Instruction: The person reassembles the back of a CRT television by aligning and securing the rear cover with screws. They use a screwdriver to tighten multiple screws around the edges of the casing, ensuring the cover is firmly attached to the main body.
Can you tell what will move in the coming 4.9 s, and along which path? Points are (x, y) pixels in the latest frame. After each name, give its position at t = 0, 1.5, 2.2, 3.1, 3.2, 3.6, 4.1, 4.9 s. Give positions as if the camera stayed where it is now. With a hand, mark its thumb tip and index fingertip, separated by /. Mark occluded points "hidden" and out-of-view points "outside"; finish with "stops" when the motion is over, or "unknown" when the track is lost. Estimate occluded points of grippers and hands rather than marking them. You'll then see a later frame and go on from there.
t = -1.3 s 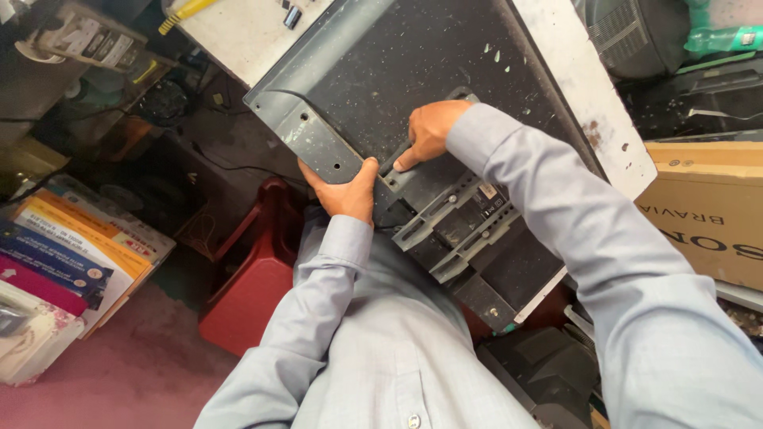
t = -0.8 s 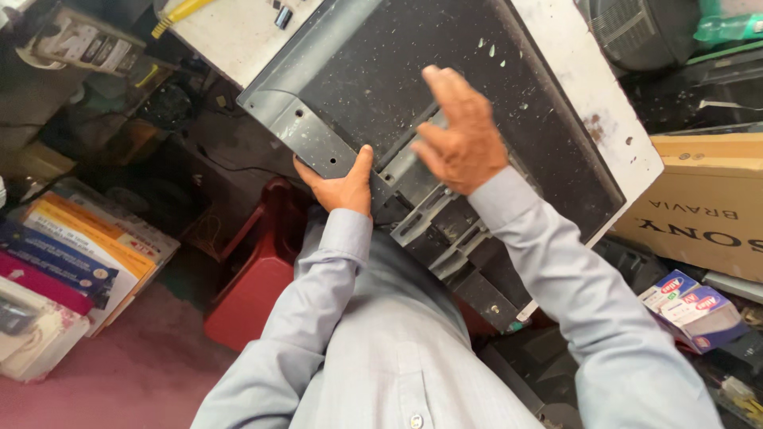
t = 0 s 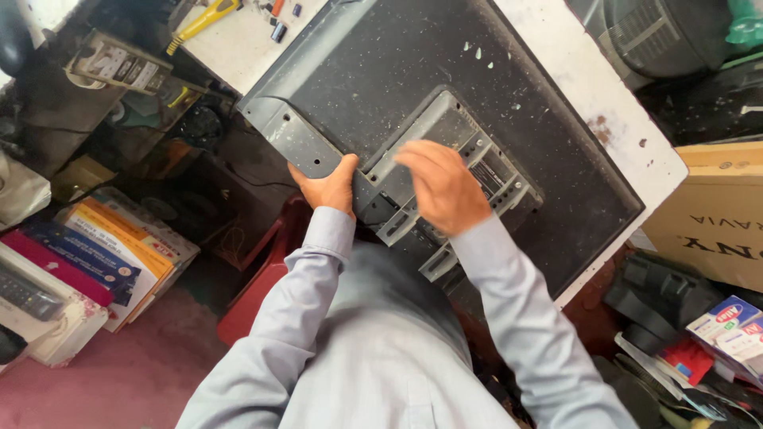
black flat television with rear cover: (479, 173) (459, 175) stops
right hand: (418, 172)/(400, 159) (371, 162)/(382, 161) (364, 171)/(364, 170) (369, 171)/(399, 159) (377, 160)/(394, 155) (364, 167)/(356, 167) (373, 170)/(371, 176) (375, 186)/(390, 173)

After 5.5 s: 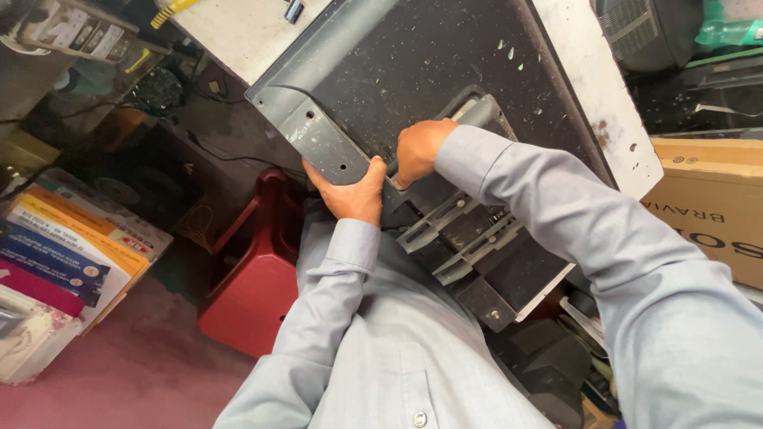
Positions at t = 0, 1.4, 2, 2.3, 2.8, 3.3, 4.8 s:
black flat television with rear cover: (491, 188) (492, 180) (496, 181) (495, 186) (489, 180) (503, 191) (512, 198)
left hand: (377, 158)/(306, 148) (378, 159)/(308, 149) (381, 156)/(310, 146) (360, 146)/(319, 135) (351, 136)/(339, 130) (356, 139)/(345, 128) (331, 115)/(318, 105)
right hand: (401, 188)/(417, 162) (430, 153)/(416, 152) (500, 167)/(502, 159) (544, 272)/(558, 259) (480, 321)/(508, 302) (487, 333)/(534, 314) (511, 325)/(502, 315)

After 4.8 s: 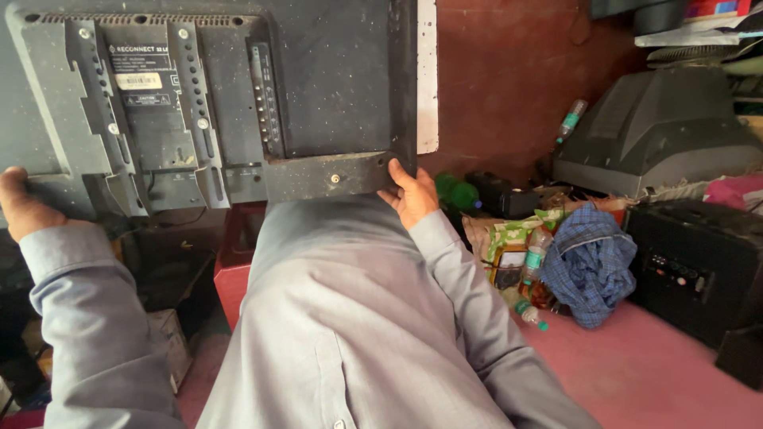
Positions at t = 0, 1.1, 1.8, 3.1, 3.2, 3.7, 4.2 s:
black flat television with rear cover: (141, 66) (111, 63) (27, 64) (12, 137) (0, 139) outside outside
left hand: outside/(8, 150) outside/(13, 178) (31, 199)/(50, 182) (23, 217)/(52, 212) (5, 209)/(41, 209) (0, 183)/(28, 199) (5, 178)/(30, 195)
right hand: (394, 163)/(395, 160) (149, 122)/(135, 103) (72, 134)/(30, 100) (86, 120)/(15, 79) (89, 136)/(8, 113) (93, 120)/(38, 122) (16, 151)/outside

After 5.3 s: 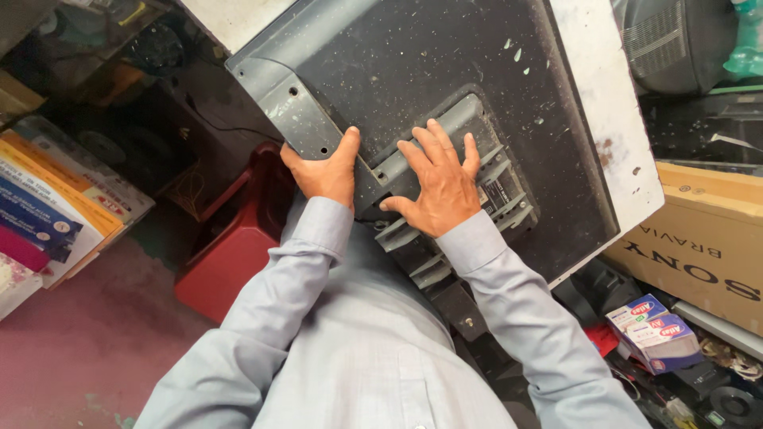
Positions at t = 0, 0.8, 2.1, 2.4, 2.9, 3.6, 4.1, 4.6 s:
black flat television with rear cover: (475, 181) (488, 185) (492, 181) (542, 183) stops
green-handled screwdriver: hidden hidden hidden hidden outside outside (461, 9) outside
left hand: (351, 132)/(296, 132) (328, 170)/(317, 142) (333, 162)/(316, 136) (328, 174)/(273, 160) (162, 161)/(212, 218) (263, 225)/(256, 222) outside outside
right hand: (385, 211)/(402, 146) (563, 222)/(570, 217) (443, 235)/(448, 228) (461, 308)/(449, 314) (361, 185)/(356, 169) outside (455, 49)/(460, 79) (450, 10)/outside

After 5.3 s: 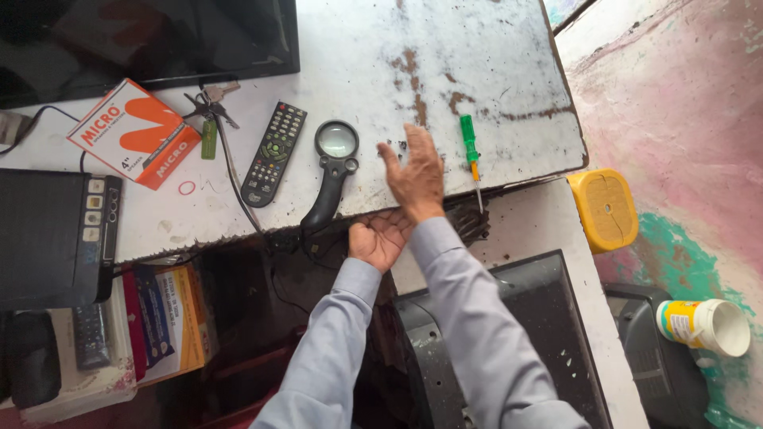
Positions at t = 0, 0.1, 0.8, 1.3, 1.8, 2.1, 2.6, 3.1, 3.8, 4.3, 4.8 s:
bunch of small black screws: (402, 148) (396, 159) (355, 236) (434, 333) (465, 410) outside outside stops
left hand: (370, 206)/(395, 193) (369, 200)/(397, 189) (363, 201)/(398, 200) (444, 315)/(447, 325) outside outside outside outside outside outside outside
right hand: (386, 147)/(408, 128) (368, 147)/(388, 128) (406, 253)/(406, 240) outside outside outside outside outside outside outside outside

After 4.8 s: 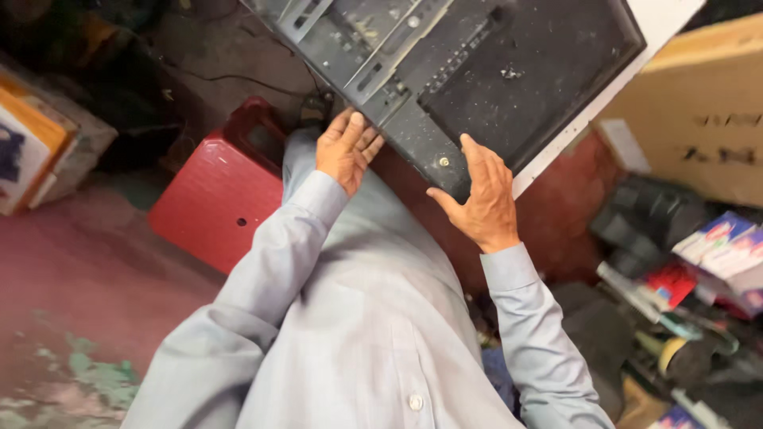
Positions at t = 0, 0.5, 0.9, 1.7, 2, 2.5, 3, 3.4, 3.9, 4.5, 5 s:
left hand: (355, 118)/(360, 107) (403, 141)/(400, 123) (402, 139)/(405, 123) (440, 160)/(411, 140) (436, 165)/(407, 143) (397, 126)/(378, 111) (395, 135)/(386, 128) (417, 153)/(404, 140) (344, 158)/(343, 184) outside outside
right hand: (431, 192)/(464, 136) (439, 203)/(466, 146) (445, 197)/(472, 152) (428, 194)/(457, 148) (426, 198)/(451, 151) (434, 198)/(460, 167) (434, 187)/(442, 143) (448, 203)/(462, 166) (518, 166)/(523, 169) (502, 53)/(509, 44) (528, 109)/(533, 102)

